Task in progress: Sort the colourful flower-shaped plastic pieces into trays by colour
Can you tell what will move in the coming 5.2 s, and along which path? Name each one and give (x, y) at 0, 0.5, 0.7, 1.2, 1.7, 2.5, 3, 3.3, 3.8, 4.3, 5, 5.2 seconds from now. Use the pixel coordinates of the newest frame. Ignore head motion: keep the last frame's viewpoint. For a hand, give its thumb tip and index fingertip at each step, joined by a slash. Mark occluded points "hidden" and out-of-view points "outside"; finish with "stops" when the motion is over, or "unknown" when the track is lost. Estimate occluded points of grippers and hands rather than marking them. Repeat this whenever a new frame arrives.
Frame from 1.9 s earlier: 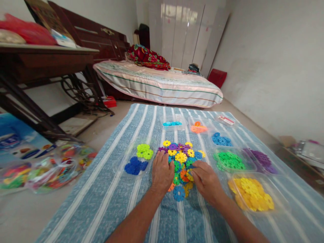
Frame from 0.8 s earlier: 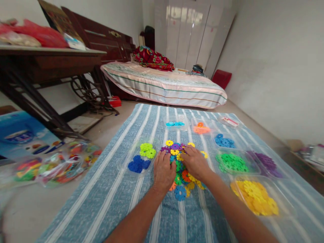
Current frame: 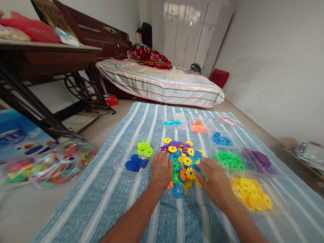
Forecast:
yellow flower piece: (208, 166) (234, 176) (247, 181) hidden hidden hidden hidden hidden hidden hidden hidden hidden
green flower piece: hidden hidden hidden hidden (194, 168) (227, 152) hidden hidden hidden hidden hidden hidden
blue flower piece: hidden hidden hidden hidden hidden (195, 180) (196, 186) (216, 146) hidden hidden hidden hidden
yellow flower piece: hidden hidden hidden hidden hidden (187, 168) (187, 168) (187, 168) (185, 166) (246, 184) hidden hidden
left hand: (168, 159)/(170, 154) (170, 159)/(172, 156) (171, 160)/(172, 157) (171, 160)/(173, 158) stops
right hand: (198, 171)/(196, 169) (201, 164)/(197, 164) (240, 175)/(239, 174) (198, 175)/(194, 166) (197, 173)/(193, 173) (217, 148)/(217, 145) (198, 184)/(198, 186) (220, 146)/(221, 148) (185, 171)/(185, 169) (238, 175)/(236, 173) (189, 164)/(192, 165) (192, 165)/(196, 167)

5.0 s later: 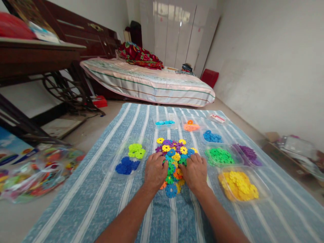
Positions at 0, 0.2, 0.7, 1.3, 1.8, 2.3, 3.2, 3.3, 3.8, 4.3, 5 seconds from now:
green flower piece: (183, 162) (186, 162) (223, 157) hidden hidden hidden hidden hidden hidden hidden hidden
green flower piece: (197, 172) (197, 172) (197, 172) (196, 170) (212, 153) hidden hidden hidden hidden hidden hidden
right hand: (182, 163)/(185, 164) (184, 164)/(189, 166) (217, 151)/(219, 152) (199, 173)/(197, 175) (214, 156)/(212, 154) (196, 164)/(195, 164) (197, 184)/(195, 187) (193, 176)/(191, 179) (175, 122)/(175, 124) (173, 177)/(172, 168) (208, 159)/(205, 157)

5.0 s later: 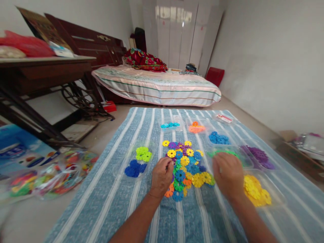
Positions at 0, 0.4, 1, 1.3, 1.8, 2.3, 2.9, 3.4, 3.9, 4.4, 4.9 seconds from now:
blue flower piece: (180, 175) (181, 175) (216, 136) hidden hidden hidden hidden hidden hidden hidden hidden
right hand: (215, 162)/(212, 160) (181, 177)/(183, 171) (215, 140)/(216, 138) (191, 164)/(190, 166) (183, 172)/(182, 173) (191, 179)/(189, 177) (215, 170)/(212, 169) (219, 184)/(219, 181) (213, 181)/(208, 177) (215, 189)/(214, 181) (200, 186)/(197, 182)

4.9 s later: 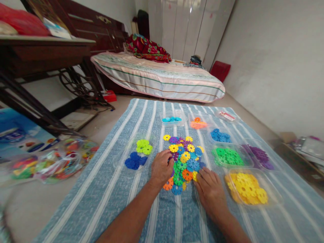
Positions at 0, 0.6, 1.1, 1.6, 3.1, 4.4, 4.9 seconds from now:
yellow flower piece: (195, 176) (255, 193) hidden hidden hidden hidden hidden
blue flower piece: hidden hidden hidden (209, 178) (211, 182) (210, 196) (210, 197)
left hand: (171, 159)/(173, 158) (187, 165)/(189, 164) (211, 182)/(209, 182) (193, 164)/(193, 170) (205, 174)/(204, 174) (203, 198)/(205, 200) (205, 189)/(205, 196)
right hand: (198, 181)/(195, 177) (249, 188)/(249, 184) (217, 203)/(211, 199) (211, 190)/(207, 186) (214, 187)/(215, 173) (214, 203)/(213, 190) (215, 203)/(211, 203)

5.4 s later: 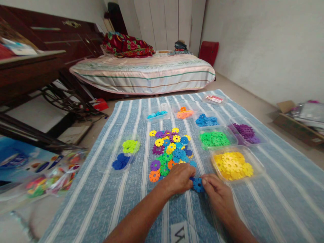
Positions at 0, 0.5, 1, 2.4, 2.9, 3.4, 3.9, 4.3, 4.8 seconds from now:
blue flower piece: (198, 184) (194, 186) (194, 189) hidden hidden hidden hidden hidden hidden
dark blue flower piece: (192, 179) (171, 167) (121, 156) hidden hidden hidden hidden hidden hidden
dark blue flower piece: hidden (187, 153) (187, 153) (187, 153) (187, 153) (188, 151) (165, 143) (120, 155) hidden
left hand: (190, 183)/(192, 182) (169, 169)/(168, 171) (119, 155)/(120, 157) (158, 168)/(157, 175) (170, 166)/(172, 170) (189, 154)/(186, 153) (164, 147)/(162, 151) (119, 154)/(120, 157) (119, 159)/(121, 159)
right hand: (204, 181)/(200, 186) (199, 182)/(198, 190) (197, 188)/(197, 192) (196, 132)/(196, 136) (195, 165)/(192, 162) (193, 164)/(191, 162) (193, 165)/(191, 164) stops

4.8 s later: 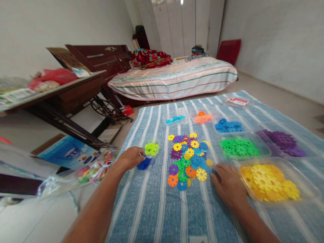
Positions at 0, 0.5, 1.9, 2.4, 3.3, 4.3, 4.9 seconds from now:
purple flower piece: (174, 169) (175, 169) (286, 149) hidden hidden hidden hidden
left hand: (143, 158)/(144, 158) (172, 173)/(174, 171) (170, 177)/(170, 175) (171, 182)/(172, 183) (173, 178)/(173, 183) (175, 178)/(175, 183) (172, 176)/(175, 180)
right hand: (214, 174)/(212, 172) (214, 174)/(212, 172) (284, 143)/(287, 144) (181, 185)/(181, 186) (190, 141)/(193, 144) unknown

